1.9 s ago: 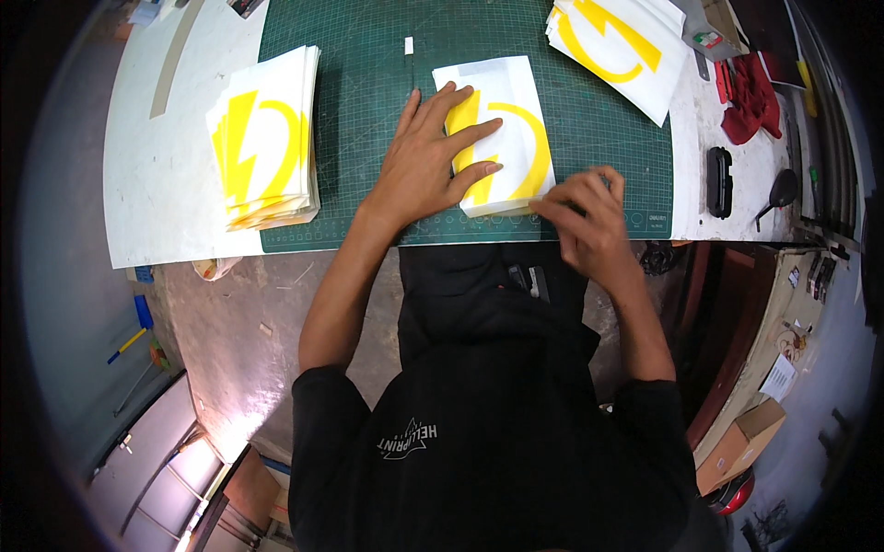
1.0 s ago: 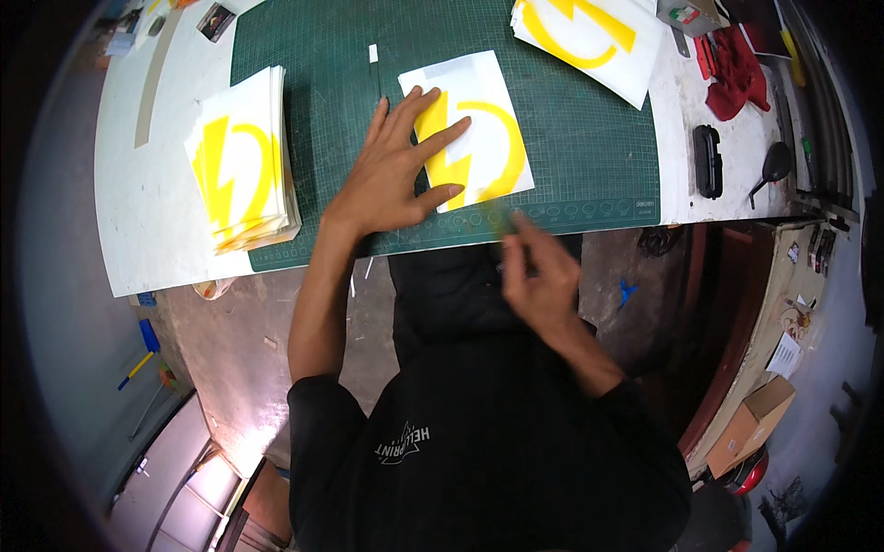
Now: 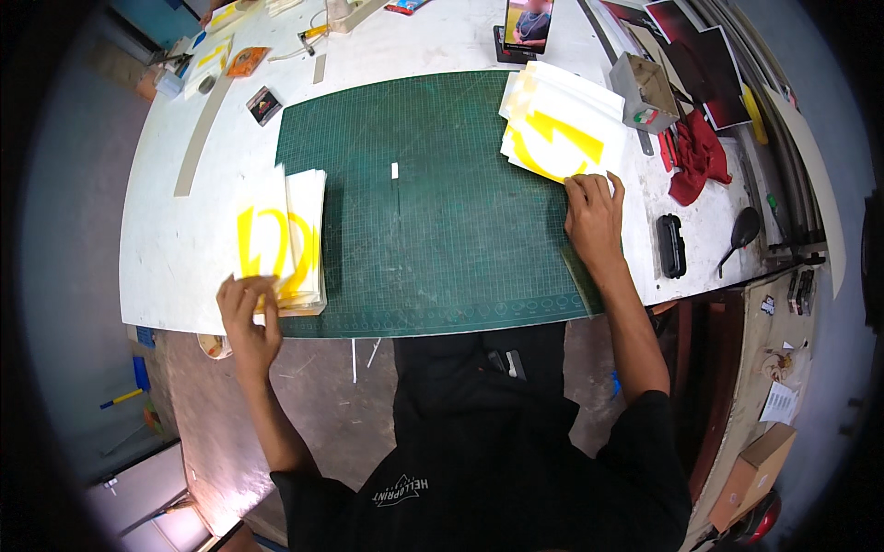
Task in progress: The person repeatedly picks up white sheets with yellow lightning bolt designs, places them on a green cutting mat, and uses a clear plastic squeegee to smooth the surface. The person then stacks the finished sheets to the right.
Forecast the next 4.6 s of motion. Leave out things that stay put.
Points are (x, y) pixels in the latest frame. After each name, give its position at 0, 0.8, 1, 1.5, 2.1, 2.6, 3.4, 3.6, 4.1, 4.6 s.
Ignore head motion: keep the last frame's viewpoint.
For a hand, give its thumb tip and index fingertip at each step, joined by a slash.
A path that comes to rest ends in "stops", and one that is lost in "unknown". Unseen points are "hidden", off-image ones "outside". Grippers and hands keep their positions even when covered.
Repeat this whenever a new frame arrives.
white sheet with yellow lightning bolt: (564, 138) (466, 277) (470, 281) (483, 277) (472, 244) (469, 230) (470, 247) (469, 246) (468, 240) (467, 236)
left hand: (266, 294)/(268, 279) (402, 268)/(421, 265) (397, 268)/(417, 265) (406, 268)/(387, 249) (405, 261)/(426, 225) (451, 283)/(447, 263) (461, 337)/(449, 286) (465, 338)/(453, 289) (478, 305)/(463, 286) (484, 286)/(457, 218)
right hand: (574, 197)/(569, 181) (535, 262)/(535, 256) (543, 262)/(540, 261) (531, 280)/(512, 266) (524, 284)/(518, 257) (516, 255)/(521, 241) (478, 325)/(481, 296) (514, 325)/(515, 296) (540, 196)/(532, 170) (527, 218)/(541, 189)

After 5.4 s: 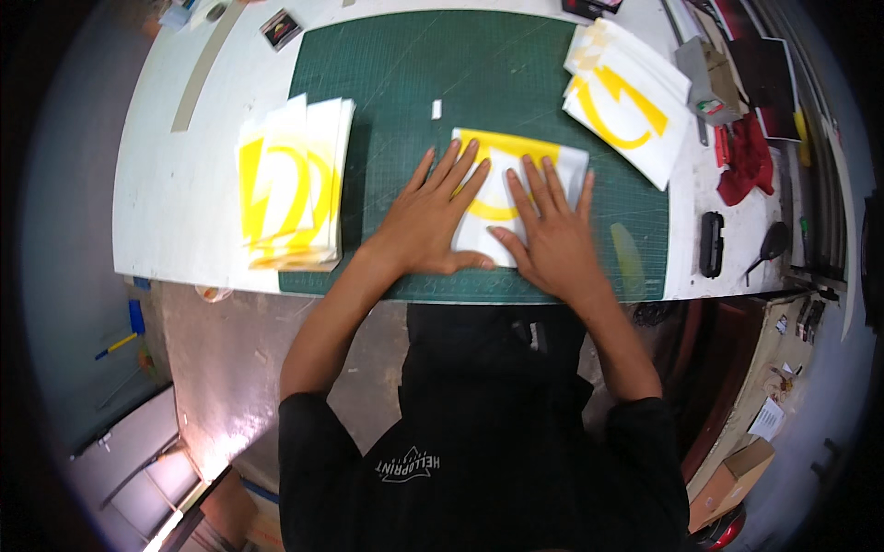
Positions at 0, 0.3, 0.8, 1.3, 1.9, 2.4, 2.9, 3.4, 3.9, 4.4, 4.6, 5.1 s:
white sheet with yellow lightning bolt: (514, 200) (509, 197) (511, 193) (511, 193) (511, 195) (507, 195) (507, 200) (507, 199) (505, 198) (506, 216) stops
left hand: (493, 267)/(485, 161) (491, 284)/(482, 216) (508, 302)/(477, 237) (507, 301)/(476, 241) (463, 263)/(460, 144) (457, 269)/(454, 133) (467, 282)/(442, 145) (465, 279)/(441, 141) (485, 248)/(479, 171) (476, 280)/(487, 255) (476, 280)/(486, 253) (467, 281)/(474, 254)
right hand: (495, 229)/(513, 173) (496, 227)/(513, 173) (469, 196)/(469, 148) (470, 187)/(469, 139) (461, 191)/(464, 136) (530, 186)/(558, 139) (525, 294)/(549, 242) (554, 289)/(562, 252) (560, 240)/(553, 208) (542, 276)/(534, 254) stops

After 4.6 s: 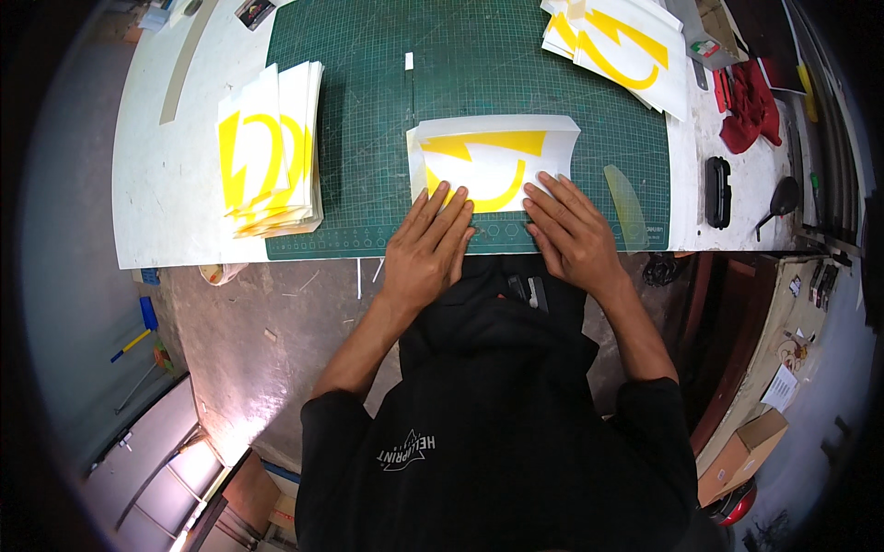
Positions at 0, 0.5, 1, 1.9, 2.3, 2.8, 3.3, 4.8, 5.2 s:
white sheet with yellow lightning bolt: (492, 164) (493, 165) (491, 166) (490, 166) (489, 164) (495, 161) (490, 165) (495, 150) (497, 147)
clear plastic squeegee: (626, 207) (626, 207) (626, 207) (626, 207) (575, 178) (482, 136) (577, 181) (510, 217) (555, 192)
left hand: (466, 233)/(472, 204) (455, 235)/(460, 206) (453, 233)/(454, 205) (475, 199)/(461, 139) (476, 199)/(457, 139) (475, 200)/(452, 137) (476, 201)/(451, 138) (490, 194)/(487, 133) (485, 235)/(488, 133)
right hand: (532, 229)/(524, 203) (535, 229)/(529, 203) (531, 238)/(532, 198) (497, 181)/(489, 133) (589, 181)/(611, 152) (500, 166)/(500, 135) (574, 215)/(585, 189) (545, 223)/(520, 203) (575, 208)/(569, 181)

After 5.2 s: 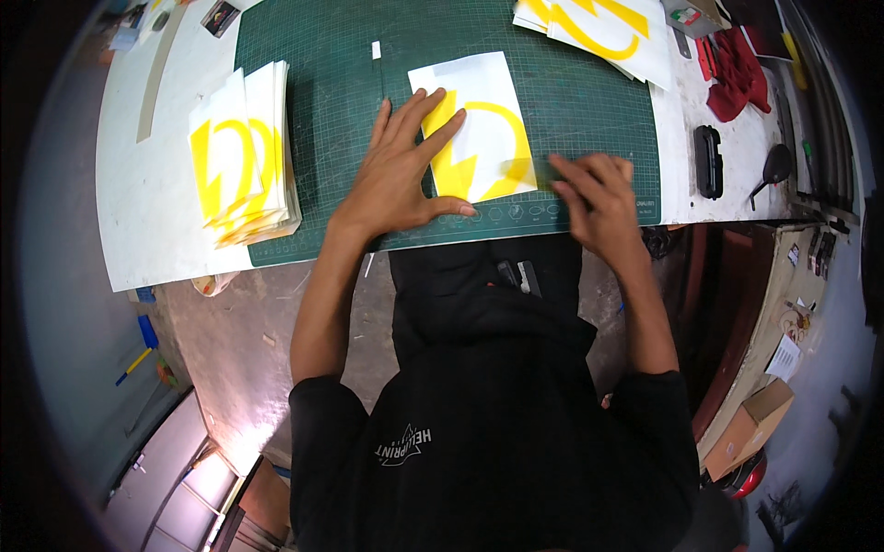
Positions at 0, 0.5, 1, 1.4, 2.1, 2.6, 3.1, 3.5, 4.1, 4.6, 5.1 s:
white sheet with yellow lightning bolt: (474, 128) (462, 103) (220, 153) (216, 145) stops
white sheet with yellow lightning bolt: (608, 22) (608, 22) (610, 19) (486, 140) (480, 180) (477, 173) (479, 124) (475, 108) (471, 117) (472, 120) (479, 119)
clear plastic squeegee: (536, 170) (601, 161) stops
left hand: (469, 221)/(465, 116) (454, 171)/(452, 162) (234, 205)/(234, 192) (380, 170)/(395, 153) (380, 159)/(409, 163) (388, 166)/(380, 155) (386, 151)/(416, 110) (430, 162)/(395, 118) (452, 204)/(466, 166) (437, 220)/(406, 170) (470, 225)/(451, 182)
right hand: (561, 186)/(552, 159) (597, 105)/(611, 73) (597, 71)/(598, 68) (487, 229)/(483, 210) (567, 161)/(567, 161) (543, 159)/(517, 155) (543, 196)/(535, 143) (531, 147)/(537, 127) (495, 205)/(496, 177) (488, 218)/(484, 181) (446, 153)/(436, 109)

